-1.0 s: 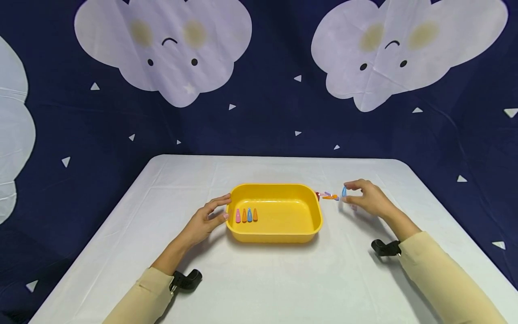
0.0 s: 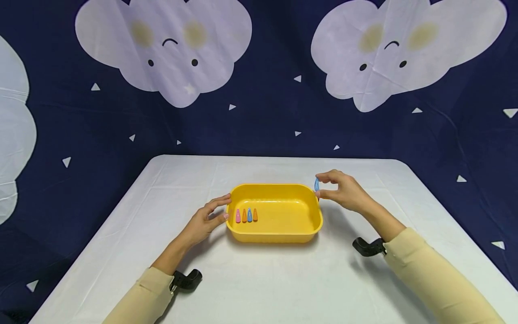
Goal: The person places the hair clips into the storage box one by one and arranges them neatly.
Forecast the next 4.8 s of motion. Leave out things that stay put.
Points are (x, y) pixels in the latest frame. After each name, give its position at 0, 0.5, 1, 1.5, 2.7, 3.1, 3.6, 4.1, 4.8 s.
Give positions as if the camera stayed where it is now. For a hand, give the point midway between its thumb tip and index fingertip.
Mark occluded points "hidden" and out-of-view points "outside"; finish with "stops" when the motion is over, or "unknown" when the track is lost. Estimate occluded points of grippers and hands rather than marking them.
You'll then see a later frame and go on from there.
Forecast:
blue hair clip: (316, 184) (301, 187) (285, 193) (270, 198) (261, 208) (261, 212) stops
right hand: (317, 185) (300, 187) (284, 193) (270, 198) (260, 208) (260, 212) (260, 215) stops

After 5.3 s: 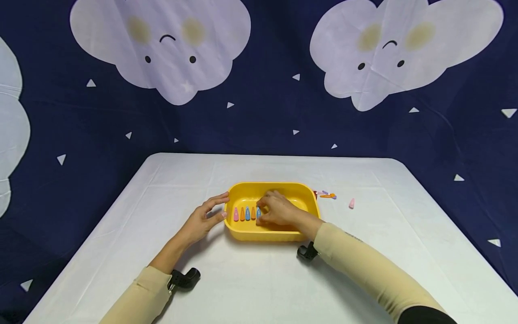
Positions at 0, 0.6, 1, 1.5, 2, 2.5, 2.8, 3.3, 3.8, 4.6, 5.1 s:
right hand: (257, 214) (261, 202) (270, 192) (291, 180) (317, 178) (336, 182) (344, 185) (351, 192) (353, 197) (354, 201) (354, 202)

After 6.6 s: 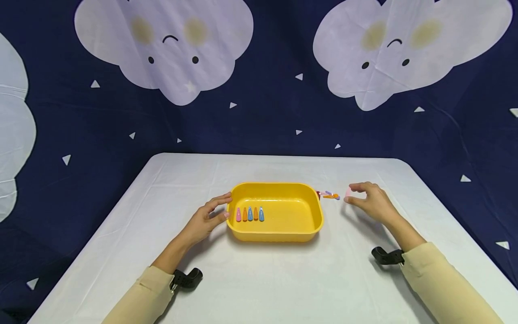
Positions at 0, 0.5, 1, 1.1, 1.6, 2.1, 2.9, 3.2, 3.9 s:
light pink hair clip: (348, 193) (336, 187) (318, 185) (315, 185) (295, 188) (280, 192) (269, 201) (267, 205) (267, 210)
right hand: (349, 192) (337, 187) (319, 185) (315, 185) (295, 188) (280, 192) (268, 200) (267, 204) (267, 210)

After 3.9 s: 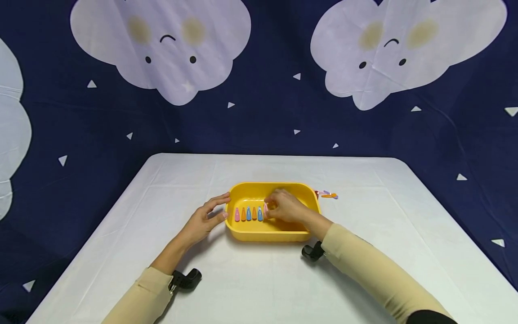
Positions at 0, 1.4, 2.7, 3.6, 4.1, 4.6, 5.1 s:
right hand: (266, 210) (264, 215) (265, 205) (293, 182) (312, 177) (321, 180) (324, 186)

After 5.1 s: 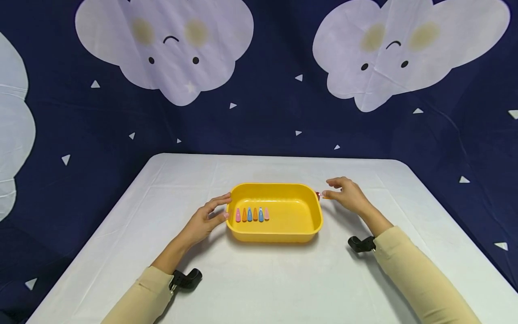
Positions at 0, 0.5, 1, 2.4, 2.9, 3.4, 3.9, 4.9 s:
right hand: (326, 187) (326, 193) (327, 196) stops

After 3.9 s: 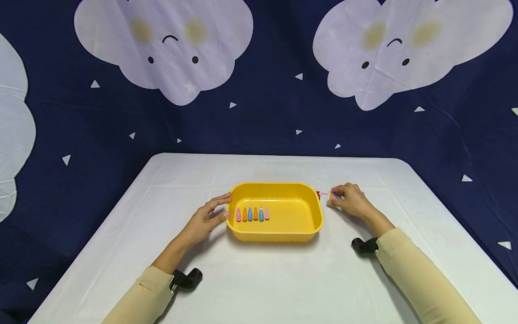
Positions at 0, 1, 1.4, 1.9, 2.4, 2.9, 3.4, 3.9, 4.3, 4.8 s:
orange hair clip: (331, 197) (331, 197) (330, 197) (332, 196) (331, 191) (323, 183) (308, 184) (291, 188) (282, 193) (275, 198)
right hand: (332, 196) (330, 197) (330, 198) (331, 196) (331, 190) (322, 184) (307, 184) (290, 190) (280, 196) (273, 200)

